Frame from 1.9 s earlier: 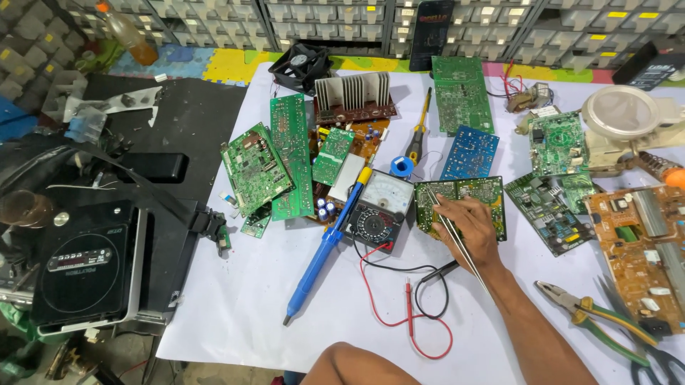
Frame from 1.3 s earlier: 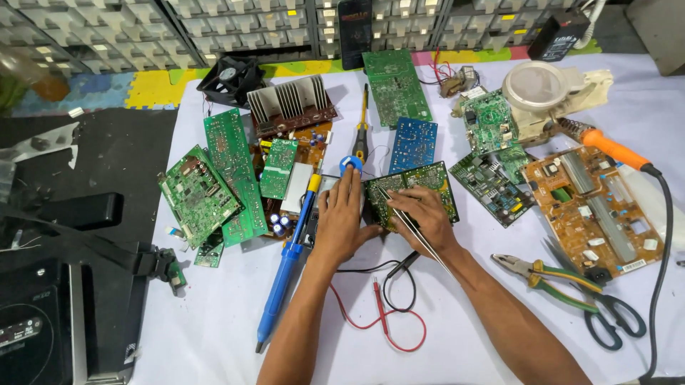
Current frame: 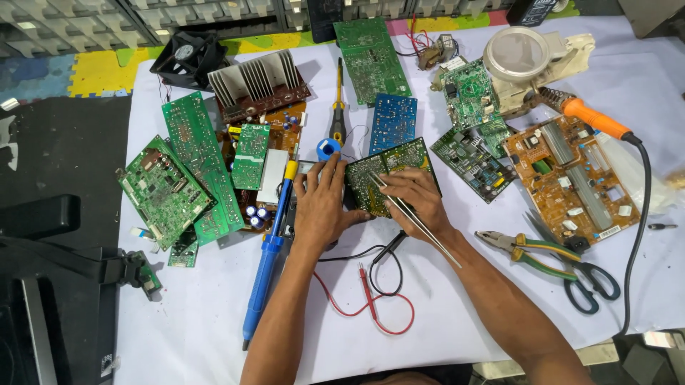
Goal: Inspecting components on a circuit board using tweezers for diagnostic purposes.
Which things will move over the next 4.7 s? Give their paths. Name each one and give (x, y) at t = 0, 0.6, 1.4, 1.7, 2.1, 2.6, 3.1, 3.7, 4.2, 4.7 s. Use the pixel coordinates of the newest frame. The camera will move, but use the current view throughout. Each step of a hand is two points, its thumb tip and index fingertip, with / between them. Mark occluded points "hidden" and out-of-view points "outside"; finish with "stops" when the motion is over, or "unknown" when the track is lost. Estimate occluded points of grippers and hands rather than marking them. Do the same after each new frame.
long metal tweezers: (414, 219) (413, 218) (418, 213) (414, 213) (411, 218) (400, 218) (403, 210) stops
right hand: (384, 200)/(379, 191) (381, 198)/(378, 187) (389, 190)/(385, 177) (388, 191)/(384, 179) (381, 197)/(378, 184) stops

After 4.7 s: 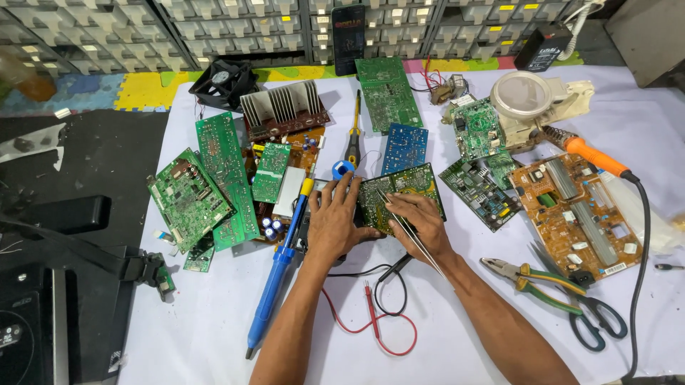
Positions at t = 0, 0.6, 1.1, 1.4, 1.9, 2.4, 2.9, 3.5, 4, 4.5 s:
right hand: (390, 219)/(385, 205) (391, 219)/(385, 208) (390, 219)/(385, 207) (389, 221)/(384, 210) (388, 225)/(383, 213) (387, 224)/(382, 211) (384, 227)/(379, 215) (380, 226)/(379, 209) (383, 224)/(380, 211) (381, 228)/(377, 217)

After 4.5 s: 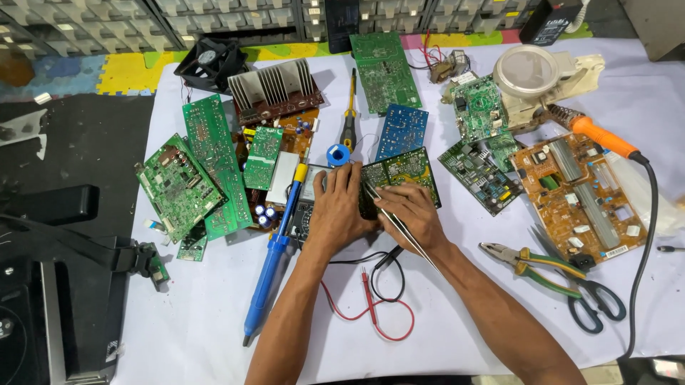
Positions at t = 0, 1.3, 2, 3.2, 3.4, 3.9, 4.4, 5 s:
long metal tweezers: (400, 225) (415, 229) (413, 230) (417, 228) (419, 229) (418, 226) (411, 231) (412, 230)
right hand: (377, 213)/(374, 202) (387, 207)/(382, 196) (385, 209)/(379, 199) (390, 204)/(384, 194) (390, 206)/(385, 195) (391, 202)/(388, 190) (384, 213)/(379, 203) (388, 209)/(382, 197)

